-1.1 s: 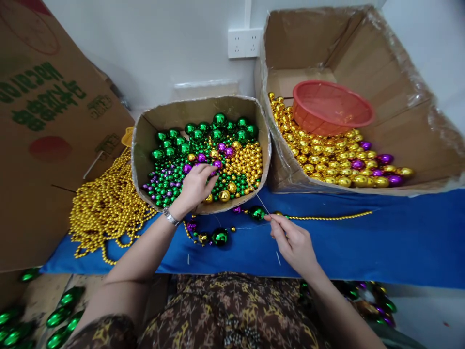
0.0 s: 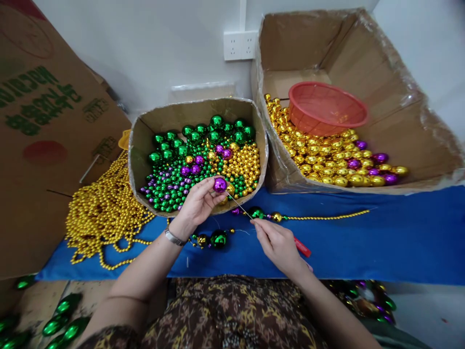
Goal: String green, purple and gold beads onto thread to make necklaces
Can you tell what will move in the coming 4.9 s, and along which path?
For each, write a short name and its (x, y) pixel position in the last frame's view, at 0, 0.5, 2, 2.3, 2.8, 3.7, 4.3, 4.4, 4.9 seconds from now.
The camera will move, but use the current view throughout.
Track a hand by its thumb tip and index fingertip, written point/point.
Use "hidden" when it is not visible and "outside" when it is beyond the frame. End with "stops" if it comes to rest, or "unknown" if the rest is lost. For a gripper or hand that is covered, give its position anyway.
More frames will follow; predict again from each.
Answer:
long beading needle: (241, 207) (241, 208) (240, 205) (234, 203) (234, 202) (241, 204) (242, 204) (241, 203) (234, 199)
medium purple bead: (220, 185) (220, 186) (249, 214) (245, 213) (246, 214) (250, 212) (251, 211) (251, 213) (248, 215)
small green bead: hidden hidden hidden (214, 182) (221, 188) (241, 201) (242, 202) (241, 203) (239, 204)
medium gold bead: (223, 198) (223, 198) (223, 198) (223, 198) (223, 198) (223, 198) (225, 194) (226, 193) (222, 185)
left hand: (215, 178)/(222, 178) (214, 179)/(221, 181) (203, 179)/(206, 179) (213, 181)/(216, 177) (220, 186)/(221, 184) (221, 182)/(221, 177) (233, 204)/(232, 198) (234, 196)/(233, 189) (219, 179)/(222, 177)

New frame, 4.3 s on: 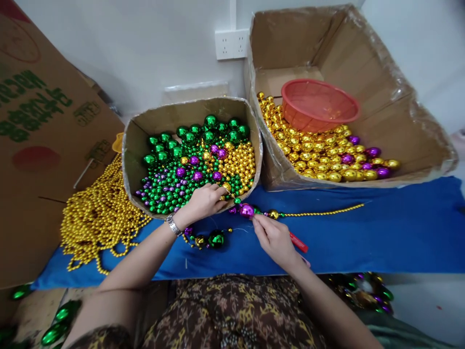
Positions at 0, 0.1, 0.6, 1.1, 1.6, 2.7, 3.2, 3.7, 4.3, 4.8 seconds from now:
long beading needle: (238, 204) (237, 202) (230, 199) (231, 203) (238, 205) (236, 207) (228, 209) (230, 206) (241, 225) (255, 212)
medium purple bead: (246, 210) (247, 212) (244, 214) (242, 215) (243, 211) (247, 220) (242, 220) (246, 219) (249, 234) (250, 231)
small green bead: (238, 202) (237, 202) (234, 204) (232, 206) (234, 201) (240, 211) (233, 213) (237, 210) hidden hidden
medium gold bead: (221, 194) (221, 193) (217, 186) (217, 185) (226, 193) (234, 204) (225, 206) (229, 203) (239, 222) hidden
small purple bead: hidden hidden hidden hidden hidden hidden (206, 188) (209, 191) (234, 218) hidden
left hand: (229, 204)/(228, 198) (230, 196)/(228, 189) (214, 180)/(216, 177) (212, 178)/(213, 181) (226, 194)/(226, 184) (185, 184)/(188, 185) (204, 187)/(207, 183) (209, 190)/(212, 184) (234, 216)/(234, 215) (255, 206)/(256, 206)
right hand: (255, 221)/(249, 220) (255, 222)/(249, 222) (253, 223)/(247, 223) (252, 225)/(246, 225) (254, 222)/(247, 217) (252, 223)/(251, 213) (249, 223)/(248, 214) (253, 222)/(252, 213) (252, 234)/(250, 226) (252, 224)/(243, 219)

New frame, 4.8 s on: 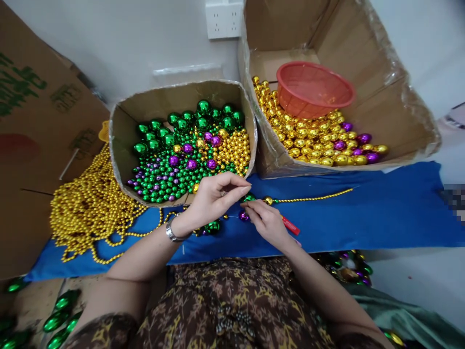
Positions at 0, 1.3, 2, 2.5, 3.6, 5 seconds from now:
long beading needle: (248, 195) (339, 163) (316, 173) (296, 161) (292, 166) (258, 185)
medium purple bead: (244, 215) hidden hidden hidden hidden (215, 219)
partly strung bead necklace: (212, 227) (189, 222) (193, 218) stops
left hand: (249, 188)/(250, 188) (220, 220)/(218, 220) (246, 218)/(251, 207) (263, 196)/(272, 205) (252, 217)/(254, 212) (224, 173)/(223, 166)
right hand: (246, 208)/(238, 204) (324, 184)/(314, 186) (305, 191)/(294, 190) (287, 186)/(275, 187) (284, 188)/(275, 188) (265, 199)/(257, 195)

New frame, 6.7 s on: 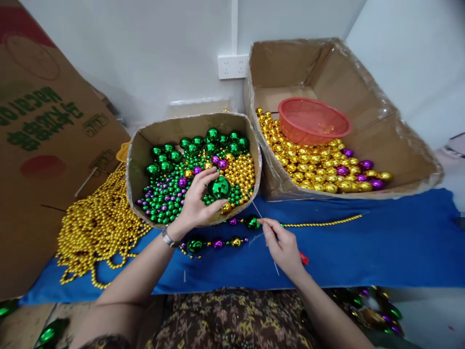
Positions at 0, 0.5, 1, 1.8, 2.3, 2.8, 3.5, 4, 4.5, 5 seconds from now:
long beading needle: (259, 213) (287, 207) (303, 215) (265, 221) (246, 230) (241, 223) (242, 231) (244, 260) (246, 277) (246, 240)
large green bead: (220, 188) (317, 320) (350, 341) hidden hidden hidden hidden hidden hidden hidden
large green bead: hidden hidden hidden hidden (171, 163) (206, 207) (208, 217) (221, 256) (227, 277) (262, 266)
left hand: (228, 200)/(220, 174) (319, 339)/(331, 309) outside/(348, 325) (207, 188)/(210, 184) (178, 168)/(174, 158) (199, 211)/(208, 191) (209, 225)/(215, 199) (222, 266)/(223, 232) (230, 286)/(228, 250) (228, 230)/(233, 217)
right hand: (265, 227)/(258, 221) (304, 223)/(294, 222) (321, 240)/(310, 237) (282, 246)/(270, 242) (258, 243)/(250, 240) (259, 240)/(249, 233) (264, 247)/(257, 237) (257, 271)/(247, 263) (254, 289)/(243, 283) (273, 283)/(269, 285)

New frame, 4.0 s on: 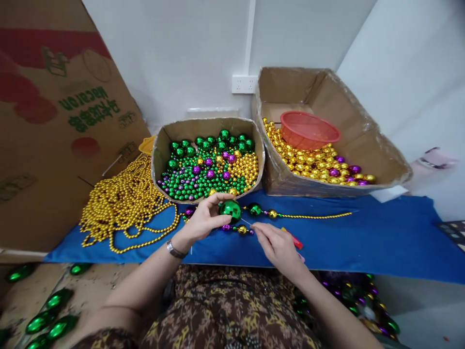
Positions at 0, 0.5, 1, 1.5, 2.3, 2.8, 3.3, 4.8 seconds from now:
long beading needle: (247, 223) (248, 236) (249, 208) (248, 206) (254, 199) (243, 204) (245, 209) (281, 204)
large green bead: (230, 212) (237, 236) (266, 232) (261, 223) (265, 213) (256, 219) (255, 222) (276, 230)
small gold bead: hidden hidden hidden hidden hidden (235, 189) (240, 199) hidden
left hand: (231, 217)/(232, 197) (236, 231)/(235, 212) (236, 197)/(240, 190) (229, 184)/(231, 178) (238, 170)/(240, 171) (234, 188)/(236, 185) (242, 201)/(240, 194) (277, 224)/(281, 212)
right hand: (257, 230)/(249, 226) (254, 244)/(245, 241) (270, 240)/(266, 244) (268, 233)/(265, 239) (271, 227)/(268, 231) (264, 232)/(260, 233) (264, 233)/(259, 234) (280, 222)/(272, 220)

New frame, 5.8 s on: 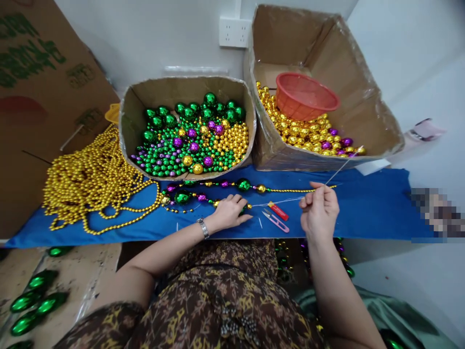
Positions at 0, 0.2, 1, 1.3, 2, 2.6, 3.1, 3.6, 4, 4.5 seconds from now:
long beading needle: (339, 171) (344, 169) (354, 169) (356, 165) (297, 169) (276, 177) (266, 184) (253, 187) stops
partly strung bead necklace: (182, 198) (184, 200) (178, 210) stops
medium gold bead: (187, 161) (187, 161) (187, 161) (187, 161) (189, 161) (208, 160) (212, 169) stops
medium purple bead: (194, 147) (194, 147) (194, 147) (194, 147) (194, 147) (194, 147) (194, 147) (196, 148) (210, 157) (207, 159)
left hand: (251, 216)/(248, 204) (243, 218)/(245, 198) (221, 210)/(221, 206) (226, 211)/(228, 204) (190, 162)/(190, 155) (212, 163)/(212, 151) (186, 144)/(188, 140) (198, 151)/(197, 146) (212, 156)/(211, 149) (192, 145)/(189, 141)
right hand: (323, 184)/(313, 185) (325, 185)/(314, 185) (333, 183)/(323, 184) (333, 183)/(323, 182) (287, 192)/(279, 187) (272, 201)/(265, 196) (268, 205)/(261, 199) (258, 208)/(251, 201) stops

